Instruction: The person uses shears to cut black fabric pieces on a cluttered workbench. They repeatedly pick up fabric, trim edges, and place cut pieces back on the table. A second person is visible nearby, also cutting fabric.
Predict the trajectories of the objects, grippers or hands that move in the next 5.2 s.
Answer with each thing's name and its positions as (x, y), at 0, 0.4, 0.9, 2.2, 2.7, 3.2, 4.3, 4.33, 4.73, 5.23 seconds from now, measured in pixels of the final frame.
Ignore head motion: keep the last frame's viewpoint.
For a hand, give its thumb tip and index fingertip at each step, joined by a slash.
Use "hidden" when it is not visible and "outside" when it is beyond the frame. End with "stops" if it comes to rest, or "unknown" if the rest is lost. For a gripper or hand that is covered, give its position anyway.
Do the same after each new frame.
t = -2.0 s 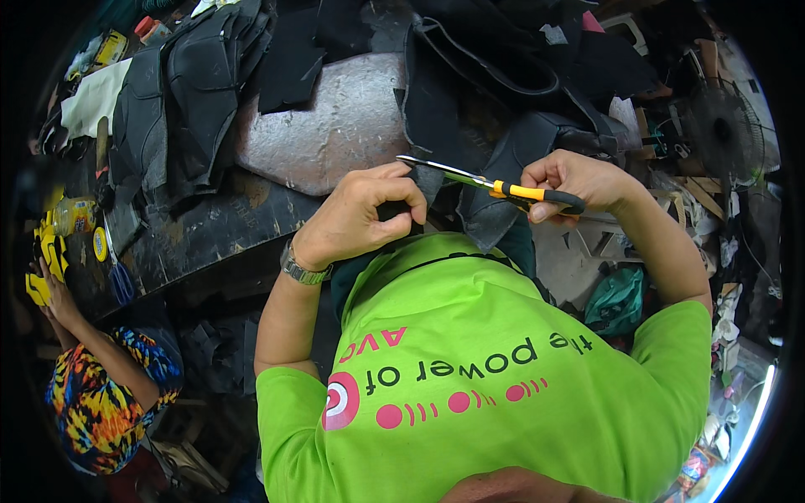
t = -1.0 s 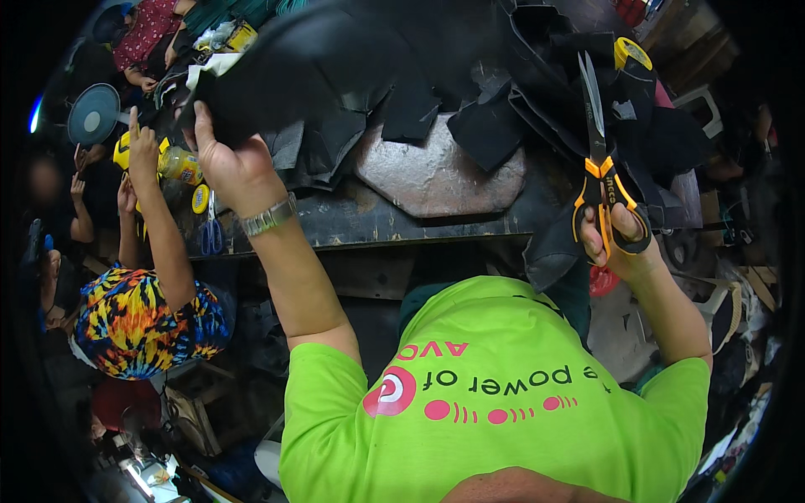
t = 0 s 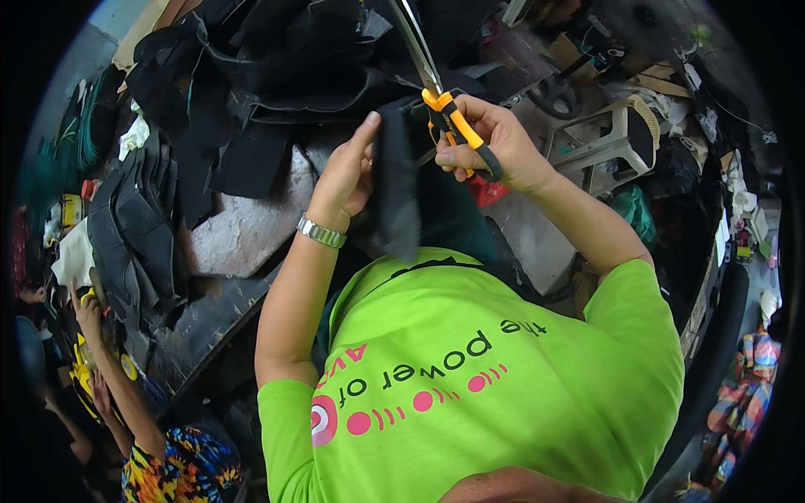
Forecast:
yellow and black shears: (439, 103) (429, 166) (381, 100) (375, 14) (390, 127) (399, 162) (435, 188) (434, 191) (406, 181) (418, 182)
black fabric piece: (395, 182) (325, 162) (326, 144) (250, 48) (275, 126) (270, 142) (305, 175) (305, 176) (296, 186) (294, 194)
left hand: (376, 114)/(392, 134) (294, 141)/(303, 135) (312, 184)/(303, 150) (205, 58)/(205, 40) (256, 135)/(264, 134) (241, 159)/(250, 137) (320, 159)/(321, 132) (320, 162)/(317, 138) (300, 183)/(281, 170) (291, 199)/(276, 180)
right hand: (440, 155)/(442, 131) (437, 213)/(427, 179) (372, 153)/(381, 127) (375, 68)/(373, 47) (407, 162)/(394, 152) (437, 183)/(406, 196) (469, 209)/(435, 212) (469, 213)/(433, 213) (448, 200)/(410, 207) (452, 209)/(419, 201)

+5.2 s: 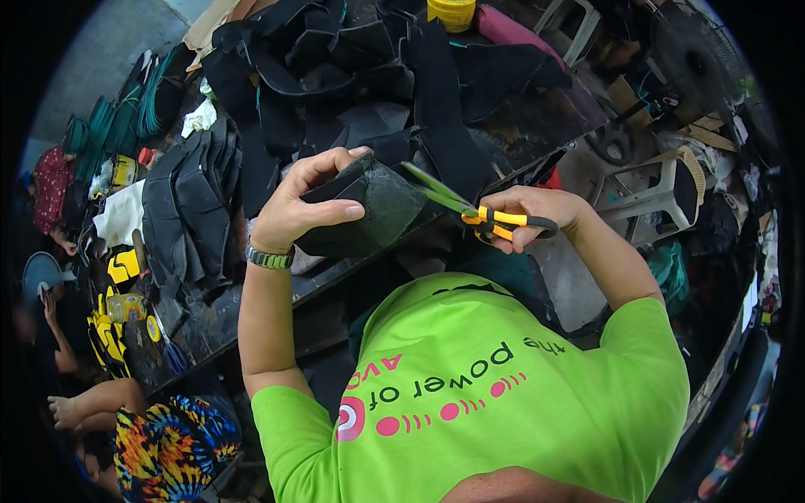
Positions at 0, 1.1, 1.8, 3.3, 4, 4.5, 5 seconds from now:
yellow and black shears: (477, 216) (435, 198) (463, 57) (485, 94) (450, 202) (457, 227) (457, 229)
black fabric piece: (365, 209) (372, 208) (385, 179) (180, 229) stops
black fabric piece: hidden hidden hidden (352, 187) (346, 221) (342, 233) (351, 228)
left hand: (362, 214)/(350, 193) (371, 209)/(354, 194) (393, 248)/(378, 199) (302, 202)/(307, 193) (339, 220)/(342, 177) (333, 232)/(336, 185) (351, 224)/(359, 182)
right hand: (504, 247)/(474, 233) (463, 228)/(433, 217) (439, 131)/(431, 94) (455, 129)/(468, 114) (466, 231)/(467, 224) (479, 249)/(469, 244) (484, 250)/(463, 246)

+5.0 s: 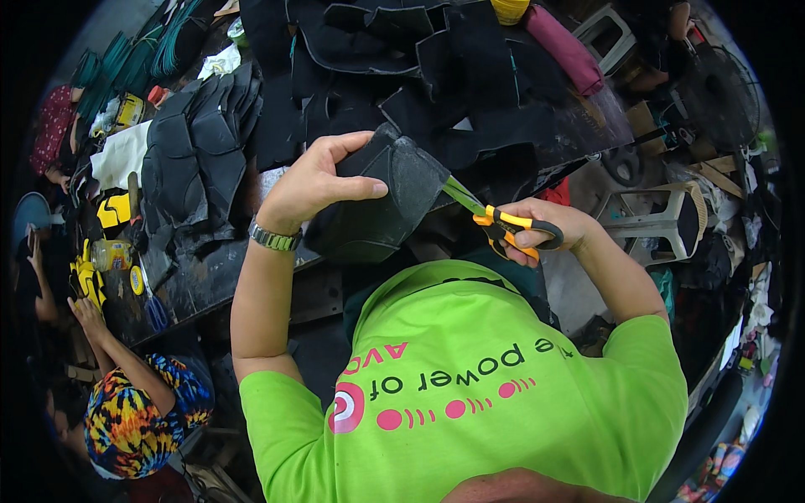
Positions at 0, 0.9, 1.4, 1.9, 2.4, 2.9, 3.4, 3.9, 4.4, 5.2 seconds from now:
yellow and black shears: (485, 215) (480, 190) (455, 176) (442, 171) (502, 69) (452, 90) (406, 258) (400, 208) (396, 213) (391, 197)
black fabric piece: (380, 195) (397, 205) (392, 204) (386, 204) (426, 174) (227, 144) (225, 167) (248, 172) (243, 179) (254, 196)
left hand: (382, 190)/(395, 149) (391, 202)/(386, 143) (387, 201)/(375, 155) (386, 202)/(370, 155) (393, 250)/(389, 186) (226, 142)/(222, 121) (232, 163)/(221, 137) (267, 170)/(232, 139) (251, 179)/(233, 150) (262, 202)/(226, 173)
right hand: (513, 241)/(486, 234) (510, 221)/(498, 216) (484, 202)/(476, 202) (456, 204)/(457, 195) (477, 141)/(456, 113) (461, 160)/(431, 150) (439, 292)/(435, 271) (424, 238)/(417, 239) (424, 238)/(403, 239) (432, 221)/(397, 225)

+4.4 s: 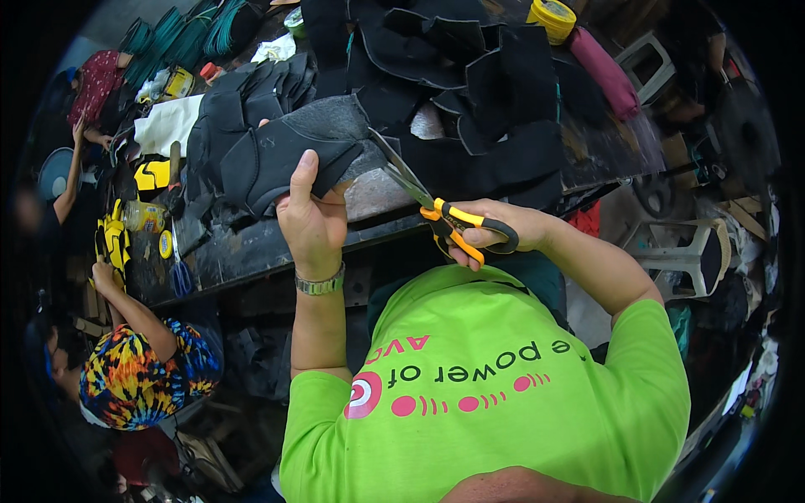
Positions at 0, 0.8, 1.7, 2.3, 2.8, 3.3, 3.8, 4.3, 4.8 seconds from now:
yellow and black shears: (435, 209) (433, 192) (417, 185) (448, 202) (487, 195) (510, 114) (499, 169) (545, 114) (477, 131)
black fabric piece: (299, 153) (309, 171) (320, 173) (215, 110) (236, 135) stops
black fabric piece: (491, 161) (491, 161) (491, 161) (491, 161) (491, 161) (441, 131) (344, 113) (318, 194) (370, 217)
left hand: (302, 158)/(287, 129) (310, 180)/(278, 150) (314, 186)/(319, 165) (241, 147)/(233, 131) (331, 171)/(315, 145) (467, 156)/(470, 134) (330, 163)/(336, 139) (294, 220)/(302, 187) (324, 242)/(345, 210)
right hand: (458, 234)/(437, 236) (469, 218)/(434, 220) (443, 213)/(405, 202) (461, 233)/(454, 224) (493, 234)/(488, 214) (501, 157)/(506, 143) (495, 205)/(503, 189) (512, 152)/(523, 136) (457, 184)/(465, 153)

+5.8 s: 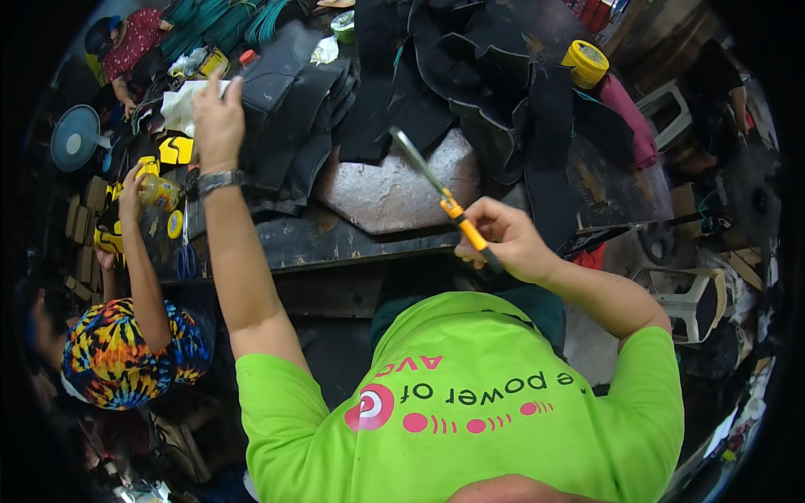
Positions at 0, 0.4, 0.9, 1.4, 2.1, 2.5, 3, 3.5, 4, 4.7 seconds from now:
yellow and black shears: (450, 205) (413, 191) (482, 155) (507, 197) (522, 215) (481, 209) (492, 223) (479, 238) (465, 233) (474, 242)
black fabric piece: (277, 107) (279, 127) stops
black fabric piece: (371, 88) (371, 88) (381, 52) (370, 196) (401, 157) (390, 173) (388, 224) (373, 246) (383, 243) (389, 246)
left hand: (242, 81)/(224, 71) (297, 89)/(281, 66) (389, 54)/(359, 50) (376, 115)/(408, 101) (388, 184)/(370, 100) (384, 143)/(380, 124) (379, 225)/(383, 177) (360, 254)/(367, 206) (380, 226)/(377, 202) (398, 231)/(385, 172)
right hand: (461, 248)/(466, 228) (422, 217)/(430, 221) (483, 183)/(487, 188) (512, 227)/(506, 218) (528, 245)/(511, 230) (496, 240)/(494, 236) (516, 244)/(490, 244) (504, 260)/(494, 261) (487, 257)/(493, 257) (497, 271)/(501, 260)

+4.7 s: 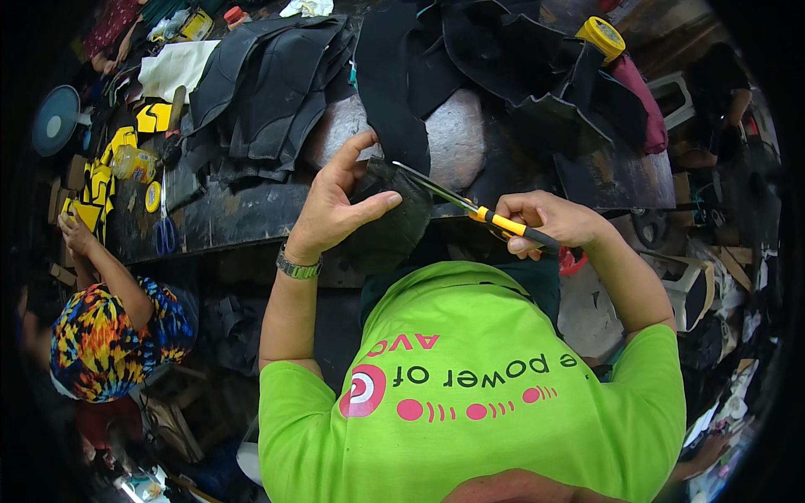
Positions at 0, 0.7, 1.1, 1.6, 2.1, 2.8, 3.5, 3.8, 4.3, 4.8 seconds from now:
yellow and black shears: (479, 214) (503, 206) (506, 199) (507, 199) (489, 202) (490, 140) (521, 118) (494, 174) (508, 205) (597, 103)
black fabric piece: (387, 216) (407, 200) (418, 193) (414, 196) (425, 187) (455, 224) (395, 136) (245, 79) (277, 86) (277, 86)
black fabric piece: (387, 86) (387, 86) (387, 86) (387, 86) (387, 86) (387, 86) (387, 86) (387, 86) (387, 86) (360, 81)
left hand: (397, 198)/(384, 133) (419, 175)/(409, 113) (431, 165)/(403, 93) (437, 173)/(443, 129) (444, 167)/(440, 134) (445, 200)/(400, 131) (341, 160)/(335, 117) (203, 108)/(166, 84) (267, 72)/(232, 43) (331, 126)/(365, 99)
right hand: (505, 248)/(507, 235) (533, 246)/(524, 230) (535, 241)/(522, 223) (550, 230)/(504, 220) (506, 239)/(492, 233) (469, 216)/(484, 174) (481, 200)/(490, 145) (480, 237)/(487, 201) (500, 254)/(508, 228) (579, 128)/(577, 125)

